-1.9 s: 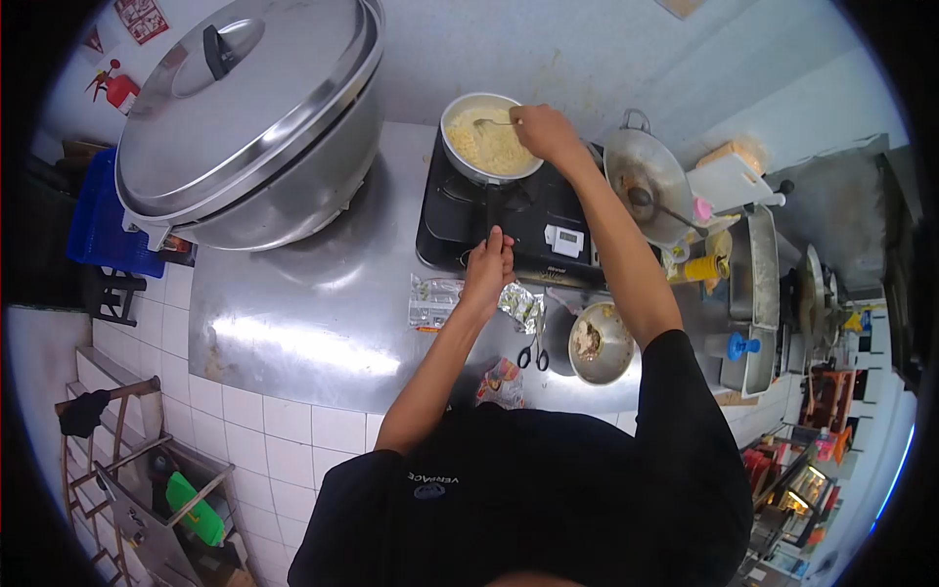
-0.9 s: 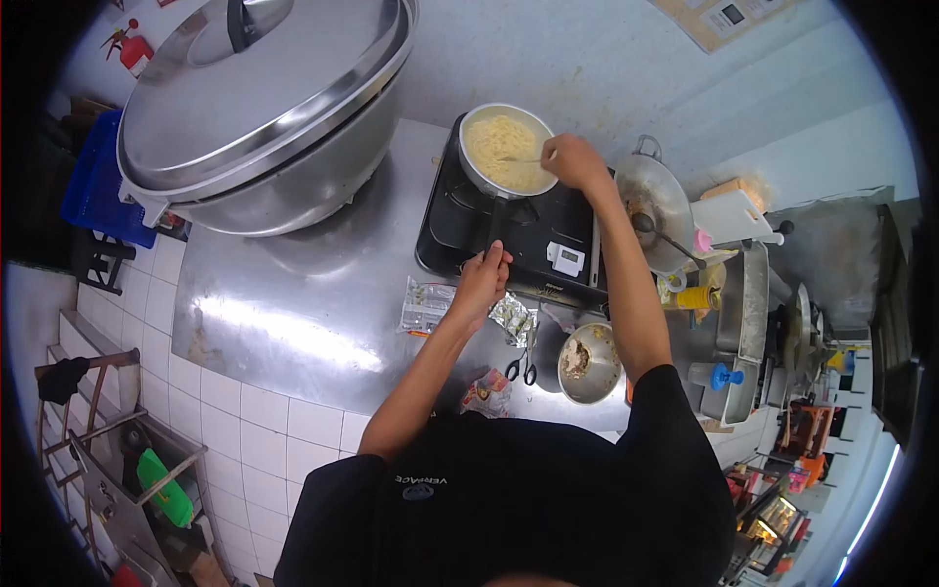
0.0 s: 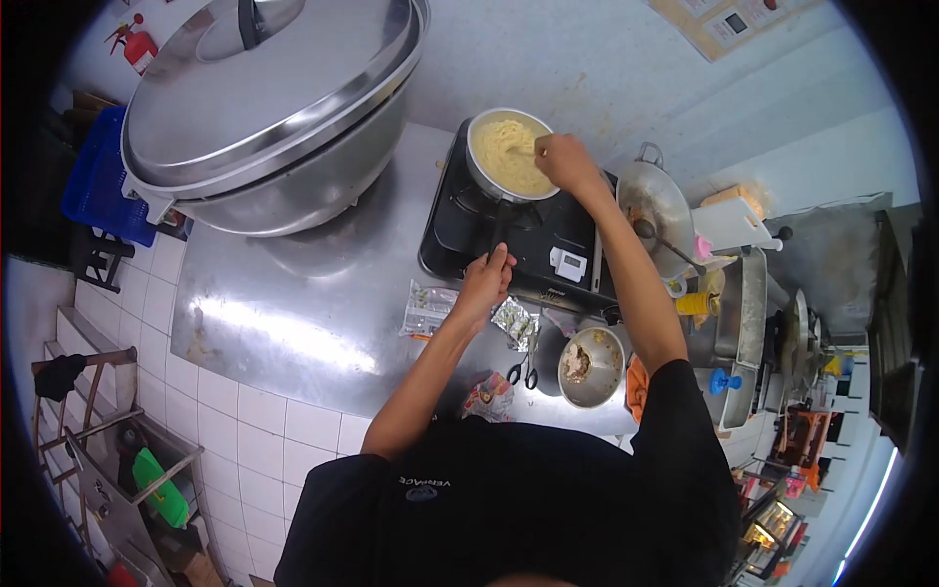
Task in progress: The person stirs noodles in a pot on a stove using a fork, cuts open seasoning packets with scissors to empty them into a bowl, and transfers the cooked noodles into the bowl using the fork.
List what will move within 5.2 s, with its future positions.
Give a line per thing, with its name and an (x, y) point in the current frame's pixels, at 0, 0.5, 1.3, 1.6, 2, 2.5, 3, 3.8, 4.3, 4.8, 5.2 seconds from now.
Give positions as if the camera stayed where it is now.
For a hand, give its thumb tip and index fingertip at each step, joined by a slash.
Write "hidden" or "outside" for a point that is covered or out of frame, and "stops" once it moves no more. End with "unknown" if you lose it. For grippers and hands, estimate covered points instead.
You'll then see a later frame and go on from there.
metal fork: (525, 153) (533, 147) (527, 159) (523, 159) (550, 164) (547, 155) (521, 166) (528, 161) (516, 161) (544, 162) (528, 176)
right hand: (544, 160)/(546, 157) (541, 155)/(542, 152) (542, 169)/(543, 164) (537, 164)/(541, 160) (561, 168)/(568, 161) (557, 164)/(559, 172) (536, 174)/(538, 171) (540, 163)/(542, 160) (529, 168)/(531, 165) (560, 161)/(560, 161) (543, 175)/(545, 181)

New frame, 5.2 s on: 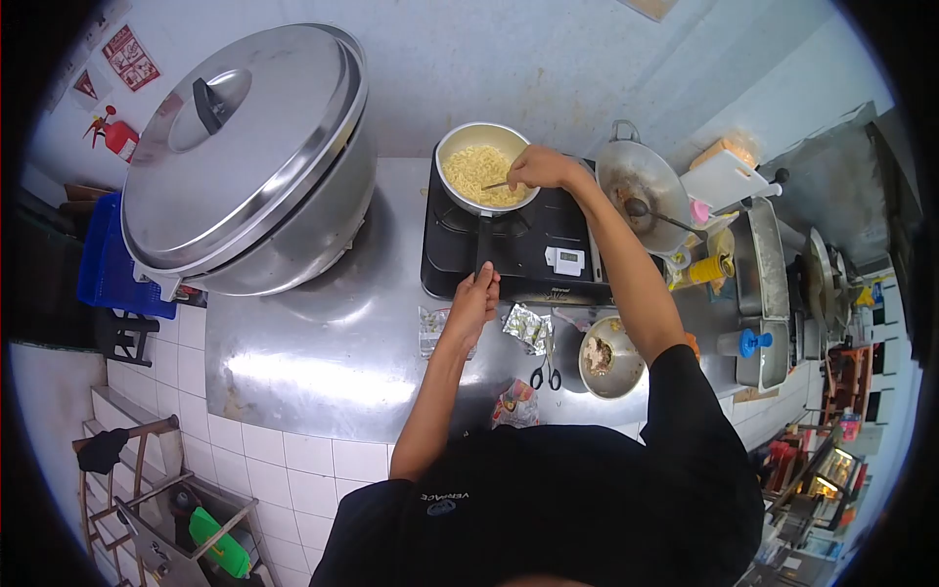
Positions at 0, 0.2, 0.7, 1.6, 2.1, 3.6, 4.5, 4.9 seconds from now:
metal fork: (500, 185) (503, 182) (527, 150) (505, 182) (496, 179) (501, 167) (549, 205) (564, 309)
right hand: (514, 181)/(518, 186) (519, 178)/(525, 189) (540, 156)/(543, 158) (529, 175)/(536, 171) (509, 173)/(518, 174) (515, 167)/(519, 166) (578, 217)/(577, 216) (585, 339)/(580, 340)

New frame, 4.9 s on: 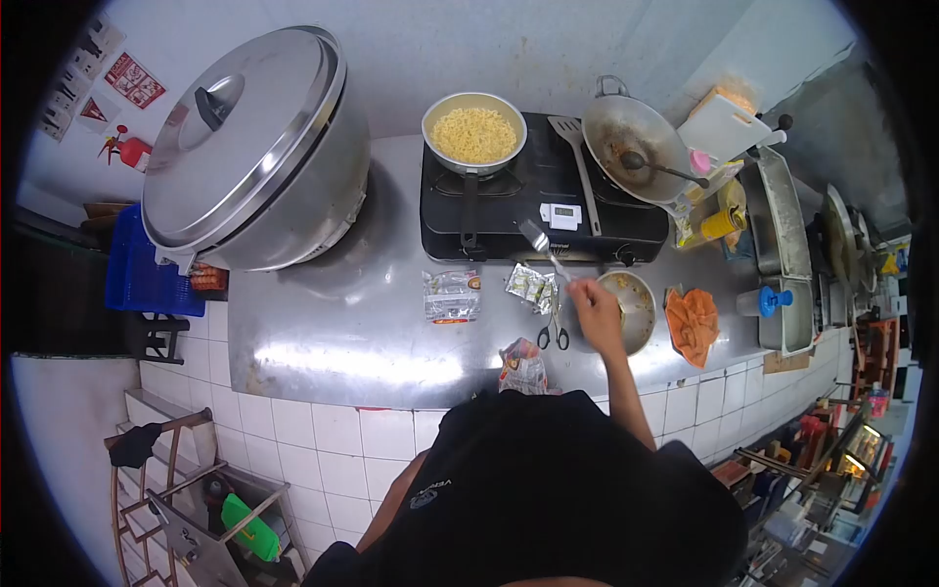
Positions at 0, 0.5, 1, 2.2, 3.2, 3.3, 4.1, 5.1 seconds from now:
metal fork: (552, 257) (593, 310) (606, 421) (644, 422) (604, 391) (621, 365) (611, 329) (469, 137)
left hand: (433, 441)/(448, 456) (455, 442)/(455, 449) (477, 455)/(467, 454) (481, 436)/(470, 433) (458, 413)/(451, 411) (477, 399)/(468, 393) (486, 247)/(490, 266) (478, 249)/(475, 263)
right hand: (576, 286)/(572, 288) (599, 338)/(595, 339) (599, 444)/(599, 454) (629, 440)/(625, 445) (609, 413)/(608, 420) (622, 387)/(619, 398) (610, 358)/(603, 375) (477, 130)/(480, 128)

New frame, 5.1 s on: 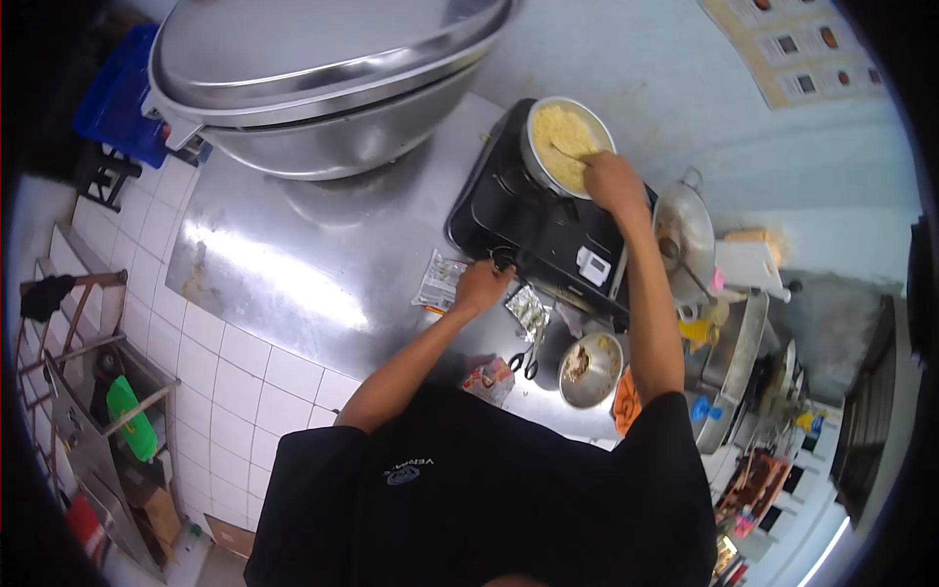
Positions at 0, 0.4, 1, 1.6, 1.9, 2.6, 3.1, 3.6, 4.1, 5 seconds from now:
small metal saucepan with black handle: (569, 147) (569, 147) (569, 147) (569, 150) (570, 151) (571, 275) (583, 357) (596, 347) stops
metal fork: (572, 157) (589, 157) (630, 159) (629, 202) (635, 239) (628, 352) (589, 383) (649, 403) (627, 409) (613, 383)
yellow cooked noodles: (566, 147) (564, 152) (569, 152) (575, 155) (583, 160) (587, 306) (585, 376) (618, 382) (600, 372) (597, 373)
left hand: (512, 262)/(497, 271) (513, 271)/(498, 278) (515, 273)/(492, 273) (527, 236)/(523, 251) (548, 221)/(555, 237) (499, 348)/(494, 367) (510, 414)/(501, 424) (535, 414)/(526, 423) (537, 418)/(528, 426) (544, 425)/(535, 432)
right hand: (587, 158)/(586, 155) (604, 167)/(598, 158) (646, 188)/(641, 176) (637, 245)/(637, 232) (636, 282)/(636, 270) (640, 374)/(642, 372) (600, 388)/(601, 396) (655, 418)/(646, 425) (636, 423)/(635, 427) (623, 386)/(618, 383)

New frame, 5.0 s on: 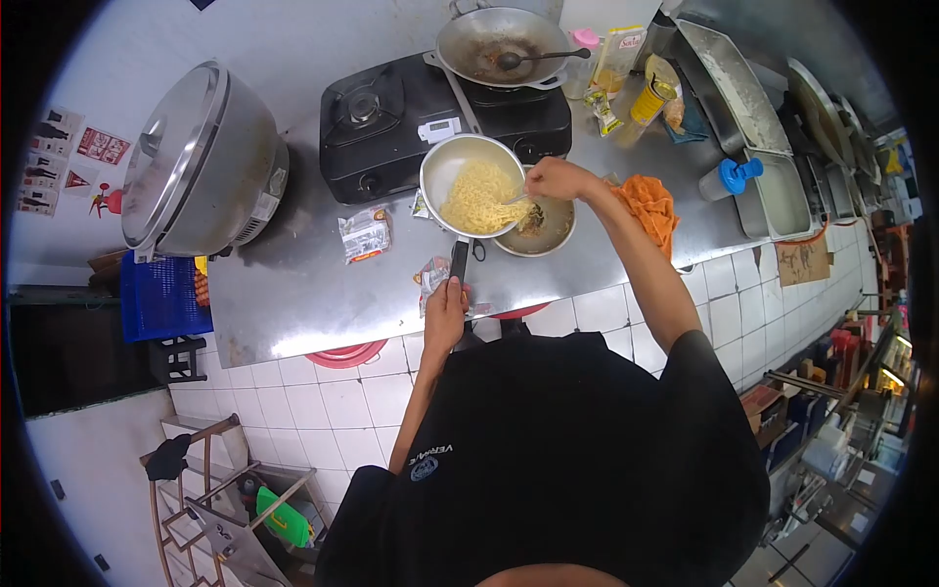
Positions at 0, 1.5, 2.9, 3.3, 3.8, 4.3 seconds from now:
metal fork: (519, 197) (534, 170) (579, 190) (538, 171) (541, 205) (579, 200)
yellow cooked noodles: (483, 198) (496, 196) (495, 193) (498, 200) (506, 214) (527, 203)
left hand: (454, 278)/(467, 295) (461, 280)/(478, 294) (466, 273)/(483, 286) stops
right hand: (530, 190)/(530, 193) (559, 167)/(559, 165) (608, 190)/(612, 191) (554, 173)/(553, 176) (557, 201)/(558, 207) (607, 200)/(608, 208)

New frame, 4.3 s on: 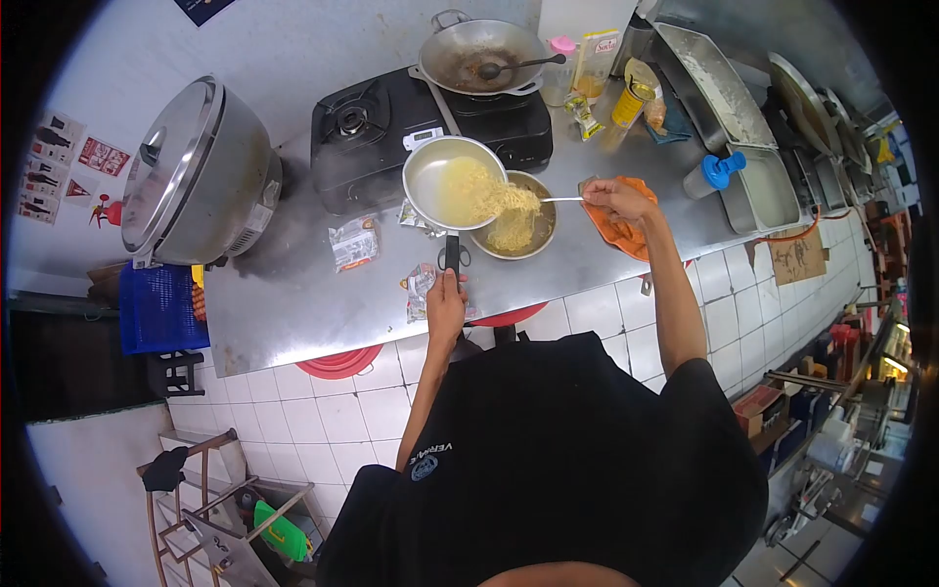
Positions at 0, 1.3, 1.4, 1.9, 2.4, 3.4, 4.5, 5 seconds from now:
metal fork: (558, 200) (526, 200) (537, 198) (553, 172) (512, 195) (526, 161) (550, 176) (510, 190)
yellow cooked noodles: (506, 204) (499, 217) (505, 217) (512, 228) stops
right hand: (584, 198)/(586, 206) (550, 197)/(550, 204) (565, 194)/(564, 201) (577, 173)/(583, 172) (524, 184)/(522, 184) (557, 155)/(560, 155) (575, 171)/(577, 175) (525, 176)/(527, 178)

